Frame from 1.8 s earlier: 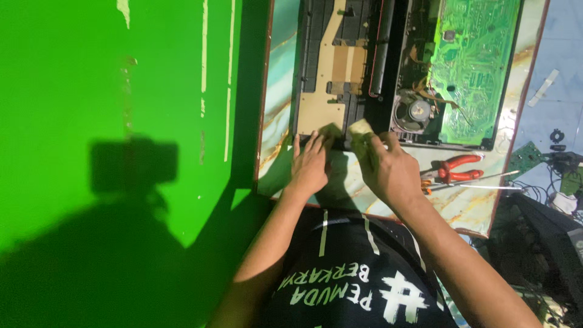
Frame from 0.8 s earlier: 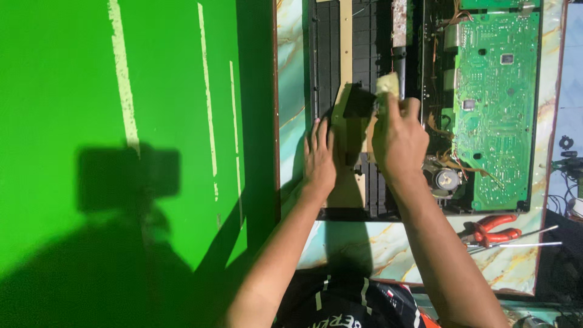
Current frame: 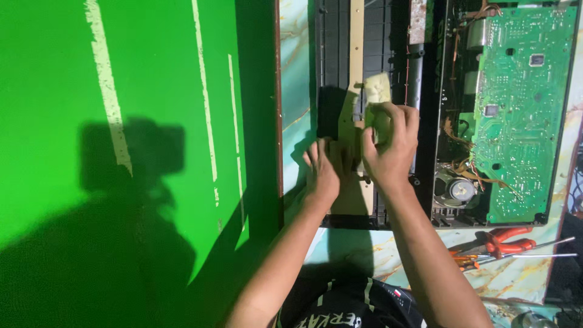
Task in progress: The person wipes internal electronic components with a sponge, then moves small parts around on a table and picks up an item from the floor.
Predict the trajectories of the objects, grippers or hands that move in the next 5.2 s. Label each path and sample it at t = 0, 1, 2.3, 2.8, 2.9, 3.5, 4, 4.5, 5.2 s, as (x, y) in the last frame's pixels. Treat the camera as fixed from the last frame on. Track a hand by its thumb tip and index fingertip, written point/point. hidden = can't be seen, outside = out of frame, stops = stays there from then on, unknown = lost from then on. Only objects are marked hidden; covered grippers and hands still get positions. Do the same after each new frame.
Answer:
yellow sponge: (377, 98) (332, 43) (278, 106) stops
marble-patterned table: (428, 96) (428, 96) (428, 96) (428, 96) (428, 96) (428, 96) (428, 96) (399, 62) (409, 64)
left hand: (329, 166)/(324, 138) (343, 132)/(341, 111) (274, 172)/(272, 178) (225, 216)/(224, 212) (227, 219)/(227, 229) (295, 315)/(291, 314) outside (339, 269)/(347, 272) (329, 256)/(347, 254)
right hand: (367, 130)/(377, 105) (329, 70)/(333, 33) (329, 157)/(329, 153) (299, 200)/(299, 195) (302, 208)/(302, 200) (397, 292)/(398, 282) outside (451, 281)/(430, 282) (444, 277)/(416, 280)

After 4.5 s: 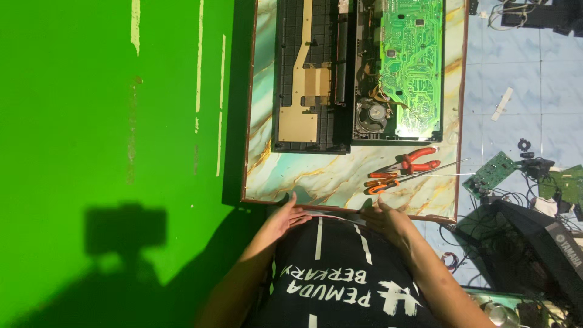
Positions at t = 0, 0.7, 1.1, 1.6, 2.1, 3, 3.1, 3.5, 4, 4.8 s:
marble-patterned table: (357, 59) (363, 60) (358, 75) (356, 86) (365, 93) (379, 89) stops
left hand: (293, 194)/(302, 208) (286, 186)/(304, 194) (286, 190)/(297, 195) (290, 195)/(277, 200) (292, 197)/(288, 201) (250, 206)/(252, 210) (230, 208)/(231, 209) (186, 169)/(186, 166) (187, 92)/(187, 85) (225, 63)/(223, 55)
right hand: (380, 199)/(368, 210) (378, 204)/(357, 213) (379, 207)/(366, 217) (379, 208)/(365, 213) (382, 210)/(374, 211) (311, 218)/(311, 219) (296, 218)/(299, 218) (237, 171)/(241, 170) (209, 100)/(213, 93) (223, 50)/(222, 42)

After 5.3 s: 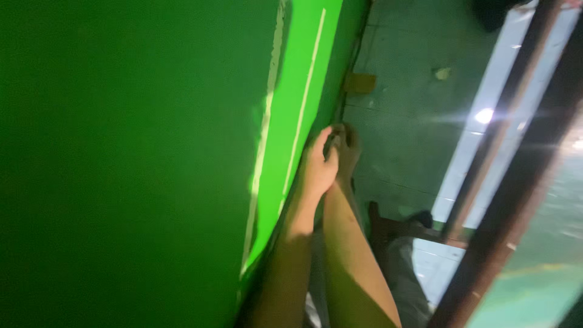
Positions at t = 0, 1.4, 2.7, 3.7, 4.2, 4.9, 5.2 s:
yellow sponge: (360, 83) (360, 83) (360, 83) (373, 81) (348, 129) (357, 154) (472, 231)
left hand: (335, 144)/(330, 127) (333, 107)/(332, 101) (353, 103)/(350, 92) (364, 90)/(350, 77) (348, 119)/(340, 114) (349, 158)/(342, 139) (472, 233)/(443, 212)
right hand: (343, 133)/(343, 127) (357, 116)/(369, 108) (370, 102)/(382, 94) (365, 100)/(384, 92) (351, 131)/(356, 131) (359, 170)/(370, 157) (495, 274)/(518, 237)

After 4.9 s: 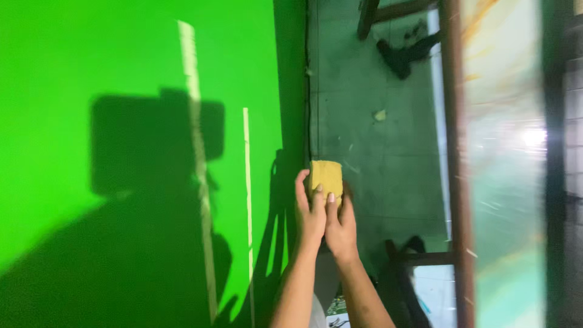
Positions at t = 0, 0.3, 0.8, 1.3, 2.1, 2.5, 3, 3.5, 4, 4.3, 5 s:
yellow sponge: (326, 182) (455, 249) hidden outside outside outside outside outside outside outside outside
marble-patterned table: (537, 146) (537, 146) (537, 146) outside outside outside outside outside outside stops
left hand: (318, 188)/(308, 172) (416, 234)/(391, 221) unknown
right hand: (331, 197)/(338, 181) (446, 265)/(458, 226) unknown

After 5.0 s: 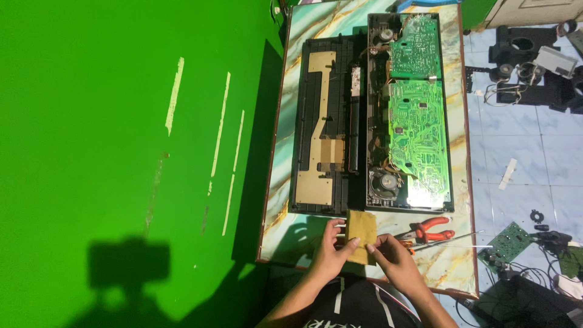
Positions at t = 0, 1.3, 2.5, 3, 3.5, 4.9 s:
yellow sponge: (362, 237) (531, 261) outside outside outside outside
left hand: (357, 240)/(344, 222) (523, 271)/(508, 249) outside outside outside outside
right hand: (370, 247)/(372, 248) (541, 286)/(547, 277) outside outside outside outside

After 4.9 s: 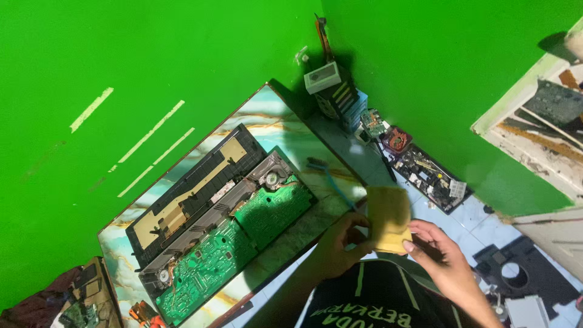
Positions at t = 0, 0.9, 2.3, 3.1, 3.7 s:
yellow sponge: (389, 220) (390, 120) (326, 72) (276, 120) (242, 118)
left hand: (373, 248)/(369, 226) (370, 149)/(367, 132) (324, 92)/(319, 85) (280, 128)/(269, 137) (260, 137)/(244, 148)
right hand: (408, 247)/(409, 227) (403, 134)/(403, 124) (336, 78)/(317, 62) (278, 119)/(268, 119) (244, 115)/(234, 111)

